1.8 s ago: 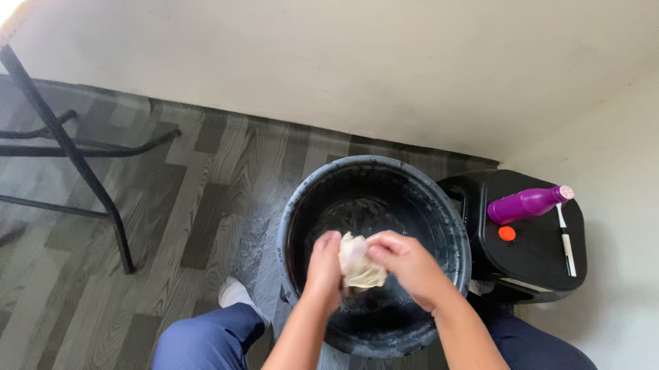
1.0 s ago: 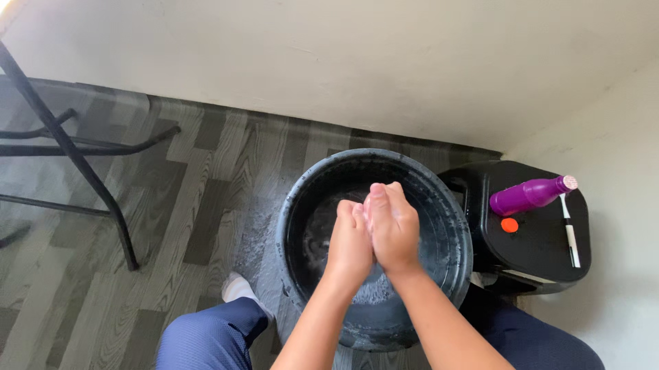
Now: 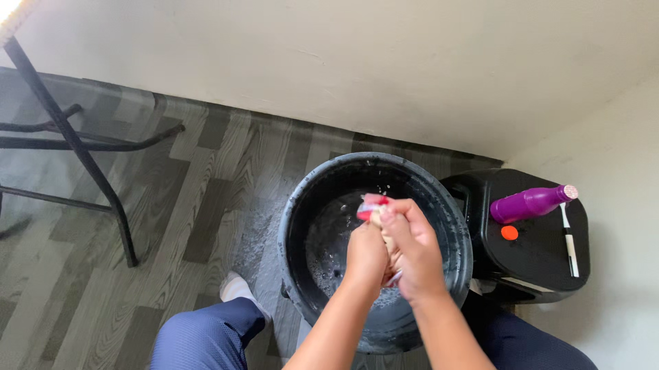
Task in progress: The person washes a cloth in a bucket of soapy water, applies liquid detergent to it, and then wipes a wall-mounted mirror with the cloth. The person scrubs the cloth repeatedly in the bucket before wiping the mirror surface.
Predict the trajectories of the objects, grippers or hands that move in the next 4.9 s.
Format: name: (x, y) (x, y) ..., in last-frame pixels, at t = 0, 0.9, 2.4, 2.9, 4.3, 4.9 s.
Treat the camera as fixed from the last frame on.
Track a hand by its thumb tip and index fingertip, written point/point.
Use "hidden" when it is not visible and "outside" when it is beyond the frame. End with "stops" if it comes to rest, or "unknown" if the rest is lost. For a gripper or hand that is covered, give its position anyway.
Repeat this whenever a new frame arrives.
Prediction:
multicolored beige and striped cloth: (383, 234) (388, 238) (382, 237) (384, 229) (413, 236) (414, 236)
purple detergent bottle: (529, 203) (529, 203) (529, 203) (529, 203) (489, 175) (480, 181)
left hand: (379, 223)/(395, 234) (365, 203)/(383, 216) (380, 210)/(371, 206) (382, 212)/(382, 209) (394, 216)/(411, 206) (394, 215)/(411, 205)
right hand: (390, 214)/(383, 213) (411, 210)/(396, 244) (427, 234)/(438, 221) (481, 221)/(505, 207) (485, 202)/(473, 178) (475, 203)/(471, 178)

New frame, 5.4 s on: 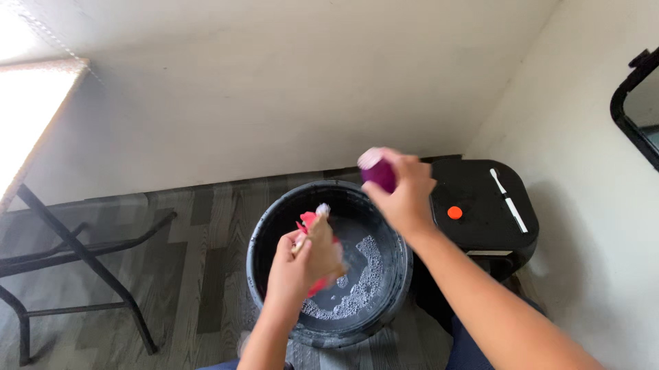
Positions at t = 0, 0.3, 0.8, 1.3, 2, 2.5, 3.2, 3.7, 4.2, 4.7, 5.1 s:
multicolored beige and striped cloth: (321, 252) (310, 260) (307, 264) (317, 267) (304, 253) (314, 264) (297, 268) (284, 255) (300, 251) (307, 260) (305, 280)
purple detergent bottle: (379, 172) (431, 166) (449, 182) (433, 169) stops
left hand: (310, 238)/(310, 231) (301, 259)/(300, 248) (296, 269)/(298, 259) (290, 257)/(267, 239) (289, 289)/(288, 275) (293, 286)/(291, 279) (281, 250)/(306, 245) (300, 242)/(313, 240) (287, 255)/(271, 229) (295, 278)/(288, 264) (290, 253)/(300, 258)
right hand: (367, 188)/(382, 153) (419, 170)/(445, 154) (438, 185)/(465, 170) (400, 204)/(398, 198) (310, 266)/(319, 229) (331, 269)/(331, 239) (297, 242)/(295, 239) (289, 219)/(292, 251) (330, 234)/(327, 231) (329, 288)/(331, 261) (316, 281)/(312, 274)

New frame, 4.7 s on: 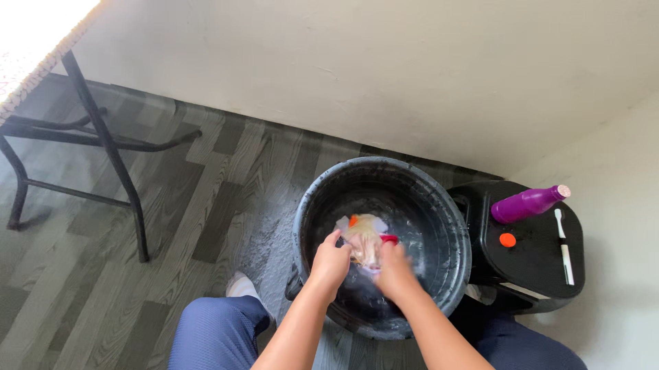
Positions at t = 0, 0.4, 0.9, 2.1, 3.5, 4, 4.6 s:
multicolored beige and striped cloth: (364, 241) (364, 261) (401, 224) (380, 232) (383, 231) (398, 242) (389, 239)
left hand: (347, 252)/(340, 234) (348, 226)/(350, 233) (398, 217)/(394, 213) (364, 234)/(361, 216) (377, 218)/(394, 222) (393, 221)/(393, 233) (384, 216)/(388, 235)
right hand: (367, 273)/(379, 249) (376, 267)/(372, 258) (415, 205)/(392, 210) (397, 218)/(401, 223) (375, 220)/(382, 217) (405, 213)/(386, 215) (400, 197)/(392, 231)

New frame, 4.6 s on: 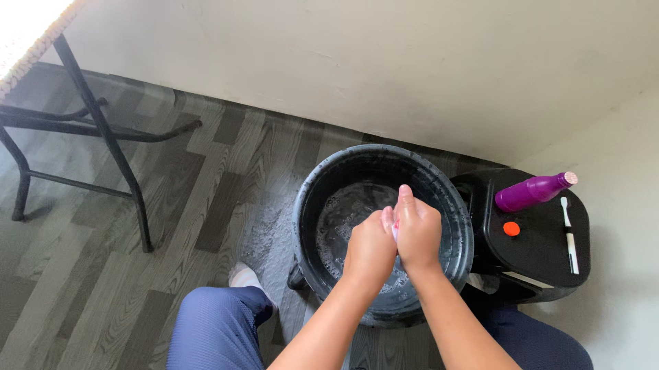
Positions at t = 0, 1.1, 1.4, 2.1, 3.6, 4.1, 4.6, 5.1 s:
multicolored beige and striped cloth: (394, 231) (382, 222) (373, 239) (381, 218) (392, 248) (388, 231) (387, 234) (373, 255)
left hand: (389, 208)/(393, 228) (358, 241)/(345, 220) (352, 221)/(346, 217) (378, 209)/(388, 223) (399, 249)/(396, 243) (355, 282)/(349, 274) (390, 307)/(376, 313) (356, 225)/(346, 221)
right hand: (405, 189)/(397, 223) (385, 267)/(392, 246) (378, 247)/(390, 240) (384, 202)/(386, 216) (419, 196)/(403, 233) (396, 243)/(405, 207) (382, 259)/(383, 220) (373, 245)/(373, 236)

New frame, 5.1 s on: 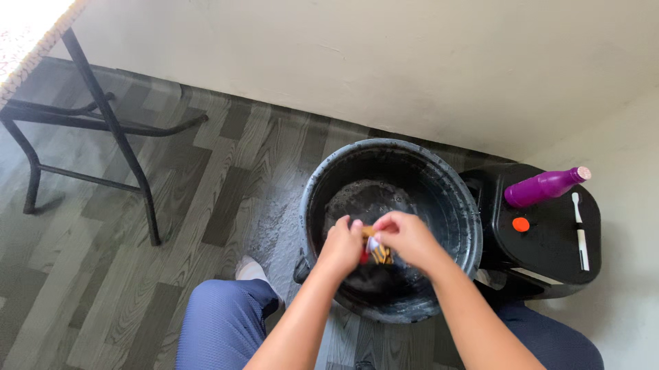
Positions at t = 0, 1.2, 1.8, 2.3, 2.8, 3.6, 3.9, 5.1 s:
multicolored beige and striped cloth: (375, 247) (386, 214) (399, 221) (369, 221) (368, 240) (373, 223) (366, 234) (391, 224)
left hand: (358, 217)/(347, 214) (369, 185)/(395, 195) (395, 212)/(380, 226) (353, 231)/(351, 220) (355, 236)/(347, 223) (358, 248)/(348, 247) (360, 240)/(347, 235) (367, 216)/(387, 223)
right hand: (375, 238)/(374, 229) (401, 187)/(382, 212) (436, 175)/(414, 206) (362, 256)/(360, 227) (365, 279)/(367, 257) (386, 235)/(392, 212) (373, 250)/(372, 240) (375, 202)/(387, 221)

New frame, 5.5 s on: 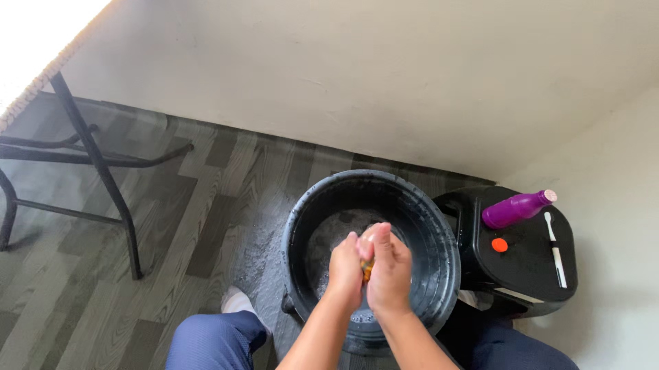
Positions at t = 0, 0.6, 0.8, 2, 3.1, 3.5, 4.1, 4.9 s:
multicolored beige and striped cloth: (368, 265) (375, 262) (374, 263) (363, 247) (347, 239) (372, 236) (368, 251) (353, 244)
left hand: (353, 231)/(371, 239) (356, 233)/(364, 247) (351, 237)/(359, 251) (332, 248)/(330, 237) (371, 234)/(360, 236) (359, 223)/(365, 238) (358, 233)/(360, 241) (347, 247)/(333, 233)
right hand: (387, 224)/(369, 254) (400, 210)/(390, 245) (382, 208)/(387, 237) (364, 292)/(361, 259) (386, 232)/(369, 237) (370, 223)/(368, 240) (376, 213)/(368, 233) (371, 269)/(373, 253)

